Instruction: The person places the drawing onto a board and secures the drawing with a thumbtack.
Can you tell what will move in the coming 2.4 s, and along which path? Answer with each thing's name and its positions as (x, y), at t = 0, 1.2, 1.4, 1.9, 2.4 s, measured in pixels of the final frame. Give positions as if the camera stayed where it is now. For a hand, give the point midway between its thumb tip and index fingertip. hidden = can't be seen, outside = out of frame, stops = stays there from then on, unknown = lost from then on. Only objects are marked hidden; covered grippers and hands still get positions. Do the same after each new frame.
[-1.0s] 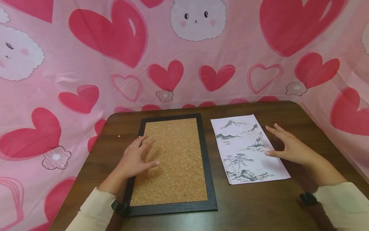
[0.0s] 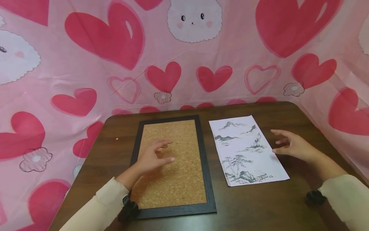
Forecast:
white paper with ink landscape drawing: (247, 150) (247, 150) (245, 151) (242, 143) (242, 140)
left hand: (173, 151) (200, 147) (201, 145) (205, 145) (208, 142)

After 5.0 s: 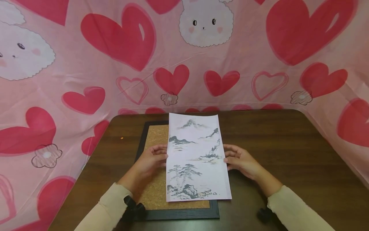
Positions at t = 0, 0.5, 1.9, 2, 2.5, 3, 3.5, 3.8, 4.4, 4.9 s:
white paper with ink landscape drawing: (196, 157) (184, 158) (173, 166) stops
left hand: (168, 153) (157, 153) (148, 160) (147, 159) (135, 148) (124, 142) (121, 141) stops
right hand: (224, 155) (211, 154) (198, 156) stops

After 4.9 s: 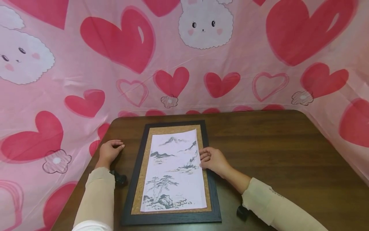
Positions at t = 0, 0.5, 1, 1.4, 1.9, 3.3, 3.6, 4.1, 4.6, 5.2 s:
left hand: (120, 145) (122, 145) (122, 147) (122, 148) (127, 149) (162, 141) (167, 139) (173, 137) stops

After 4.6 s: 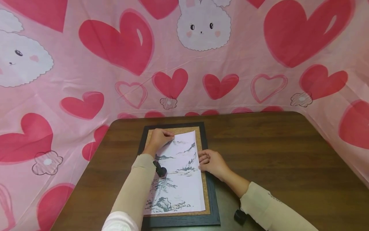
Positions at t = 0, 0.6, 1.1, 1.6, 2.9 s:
left hand: (173, 138) (174, 139) (173, 139) (173, 139) (160, 149)
right hand: (198, 162) (199, 162) (198, 163) (198, 163) (208, 158)

